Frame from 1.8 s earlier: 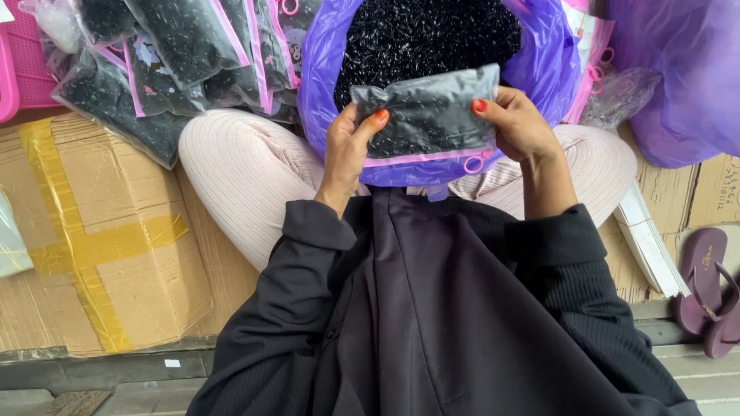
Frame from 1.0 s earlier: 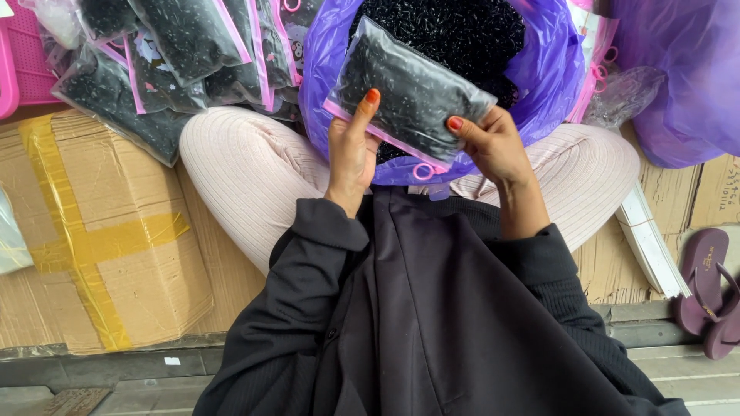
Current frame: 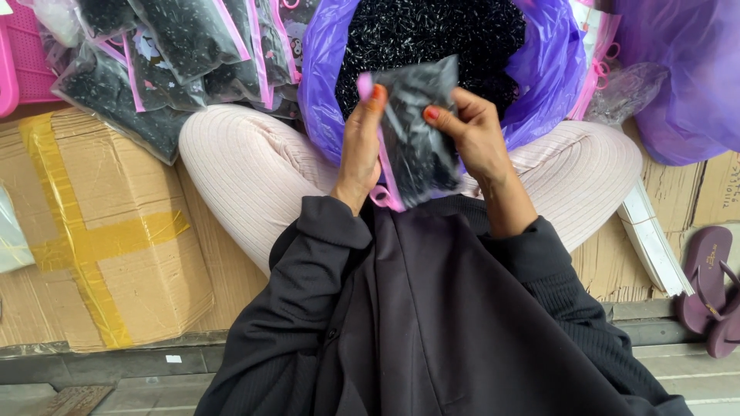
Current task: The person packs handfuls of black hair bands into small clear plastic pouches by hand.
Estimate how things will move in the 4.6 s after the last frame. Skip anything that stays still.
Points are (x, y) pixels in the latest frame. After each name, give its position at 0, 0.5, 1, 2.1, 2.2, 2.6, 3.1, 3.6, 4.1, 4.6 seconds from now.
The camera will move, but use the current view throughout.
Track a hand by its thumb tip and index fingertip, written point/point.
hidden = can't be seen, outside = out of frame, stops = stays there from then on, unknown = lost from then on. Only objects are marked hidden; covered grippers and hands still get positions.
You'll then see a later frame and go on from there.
filled clear pouch with pink zipper: (414, 133) (430, 103) (444, 107) (447, 91) (444, 101) (437, 114) (400, 86) (406, 117) (363, 117) outside
left hand: (381, 87)/(391, 78) (428, 134)/(424, 121) (433, 138)/(426, 126) (424, 117)/(416, 103) (419, 118)/(410, 108) (395, 105)/(395, 118) (338, 85)/(342, 61) (338, 114)/(402, 86) (306, 108)/(377, 62) (218, 7)/outside
right hand: (423, 110)/(426, 105) (443, 102)/(443, 116) (439, 114)/(446, 100) (519, 85)/(490, 66) (494, 97)/(490, 84) (485, 93)/(479, 96) (432, 144)/(425, 132) (410, 131)/(417, 47) (432, 100)/(379, 50) (662, 89)/(612, 54)

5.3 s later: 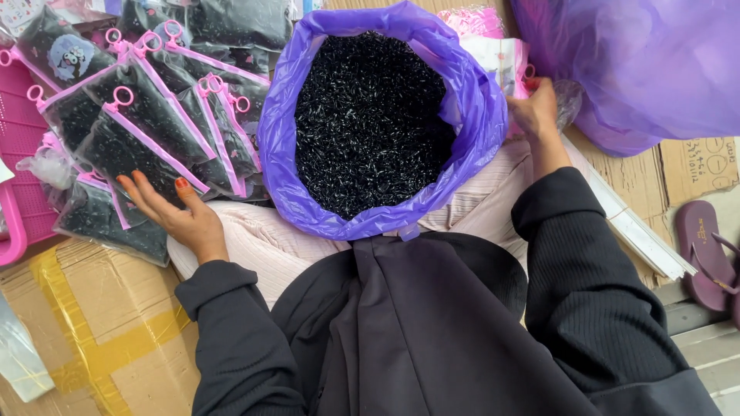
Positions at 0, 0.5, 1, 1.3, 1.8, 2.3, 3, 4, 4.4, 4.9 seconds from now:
stack of empty pink-zipper pouches: (504, 72) (602, 112) (401, 248) (404, 253) (396, 286) (415, 302) (407, 255) (303, 244) (375, 277) (415, 247)
thin yellow rubber band: hidden hidden hidden (400, 220) (439, 210) (430, 204) hidden hidden hidden hidden
left hand: (174, 183)/(135, 173) (272, 196)/(262, 179) (401, 241)/(396, 222) (391, 255)/(389, 232) (378, 263)/(400, 245) (392, 266)/(422, 262) (359, 246)/(372, 223) (287, 221)/(296, 203) (367, 211)/(371, 197) (374, 206)/(387, 194)
right hand: (498, 94)/(527, 82) (618, 144)/(654, 134) (446, 229)/(451, 216) (402, 231)/(406, 231) (451, 200)/(446, 201) (480, 170)/(476, 175) (498, 204)/(464, 168) (611, 140)/(592, 124) (464, 207)/(437, 180) (469, 203)/(445, 181)

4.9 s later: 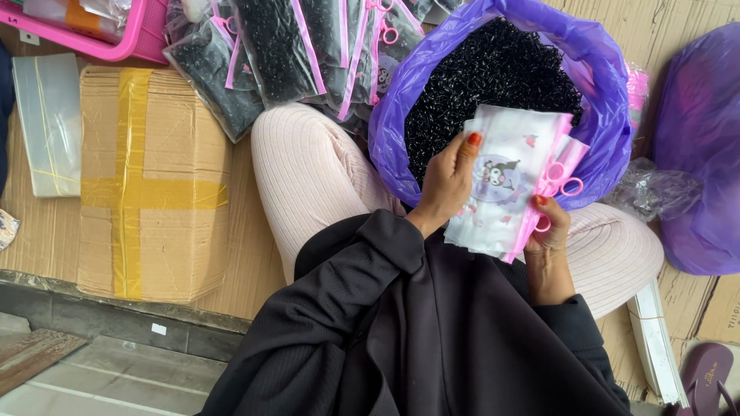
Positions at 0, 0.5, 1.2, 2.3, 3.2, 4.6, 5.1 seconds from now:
stack of empty pink-zipper pouches: (515, 183) (587, 184) (636, 155) stops
empty clear pouch with cartoon print: hidden (495, 165) (441, 156) (466, 168) (483, 160) (470, 153) (474, 165)
left hand: (474, 143)/(485, 143) (474, 121)/(485, 111) (411, 131)/(422, 111) (470, 150)/(459, 150) (483, 169)/(488, 166) (459, 150)/(464, 133) (482, 166)/(473, 151)
right hand: (539, 195)/(524, 168) (596, 215)/(584, 175) (609, 192)/(633, 143) (475, 158)/(479, 149) (490, 167)/(486, 158) (501, 153)/(502, 146) (485, 162)/(490, 163)

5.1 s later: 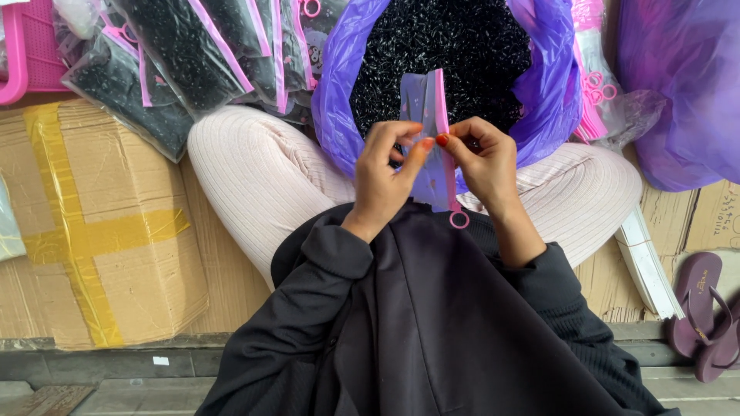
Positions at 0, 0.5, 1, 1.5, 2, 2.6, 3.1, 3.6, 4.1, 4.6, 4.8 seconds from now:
empty clear pouch with cartoon print: (428, 141) (440, 134) (469, 123) (307, 80) (271, 75) (282, 79) (283, 80) (283, 72) stops
handful of black hair bands: hidden hidden hidden hidden (465, 89) (437, 137) (390, 113) (493, 66) (435, 139) (463, 73) (408, 97)
left hand: (434, 142)/(421, 128) (423, 153)/(433, 108) (427, 144)/(444, 125) (297, 116)/(291, 89) (271, 138)/(248, 90) (284, 124)/(257, 89) (278, 127)/(259, 91) (281, 124)/(260, 86) (276, 130)/(259, 85) (283, 120)/(261, 83) (276, 127)/(261, 84)
right hand: (440, 134)/(445, 134) (442, 122)/(457, 133) (437, 165)/(435, 156) (469, 77)/(486, 50) (462, 97)/(462, 77) (445, 150)/(432, 130) (399, 158)/(369, 121) (468, 60)/(500, 55) (437, 164)/(441, 144) (469, 82)/(467, 61) (414, 156)/(397, 109)

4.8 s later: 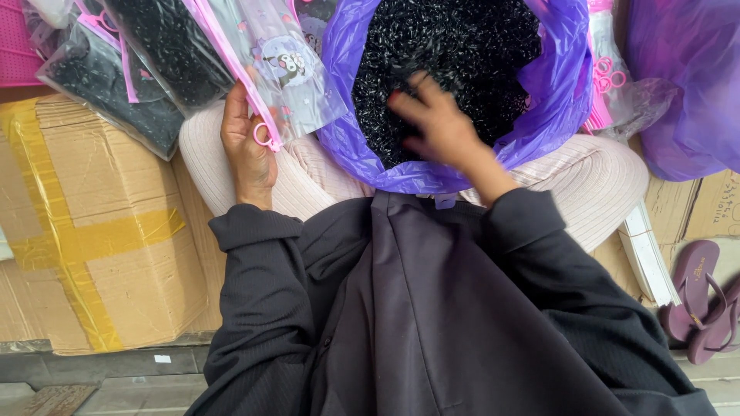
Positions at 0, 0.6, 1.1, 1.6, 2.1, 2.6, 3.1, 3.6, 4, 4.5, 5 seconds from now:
empty clear pouch with cartoon print: (273, 61) (276, 64) (277, 65) (280, 66) (280, 65) (284, 68) (283, 67) (283, 64) (281, 65) (283, 64) (289, 68)
handful of black hair bands: (405, 83) (467, 79) (390, 107) (479, 60) (400, 92) (487, 37) (457, 114) (449, 52) (450, 75) (423, 26) (479, 49)
left hand: (266, 121)/(248, 72) (267, 124)/(249, 74) (274, 118)/(253, 75) (276, 112)/(255, 74) (272, 118)/(256, 76) (275, 117)/(257, 76) (268, 123)/(257, 74) (271, 119)/(255, 74) (267, 126)/(254, 74) (270, 123)/(258, 74) (282, 114)/(263, 77)
right hand: (411, 146)/(393, 97) (474, 86)/(463, 51) (399, 127)/(385, 116) (457, 48)/(489, 76) (414, 126)/(390, 100) (500, 4)/outside (440, 148)/(456, 110) (429, 71)/(468, 12) (471, 98)/(453, 69) (434, 48)/(415, 6) (481, 44)/(466, 37)

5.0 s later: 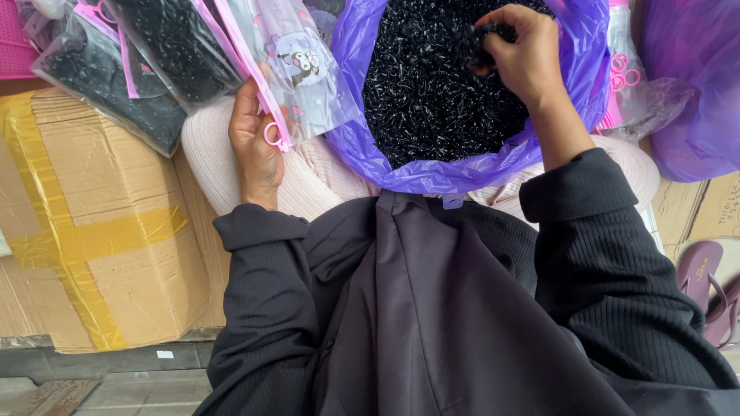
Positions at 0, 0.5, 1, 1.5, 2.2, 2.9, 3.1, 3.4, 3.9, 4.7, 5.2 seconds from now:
handful of black hair bands: (487, 43) (404, 43) (495, 38) (488, 54) (440, 57) (461, 60) (465, 30) (401, 100) (494, 44) (472, 31) (468, 59)
right hand: (489, 38)/(475, 30) (408, 57)/(396, 47) (486, 27)/(494, 34) (492, 31)/(483, 44) (464, 89)/(444, 69) (445, 80)/(451, 68) (466, 49)/(469, 7) (407, 137)/(382, 116) (506, 57)/(500, 22) (458, 51)/outside (483, 75)/(472, 45)

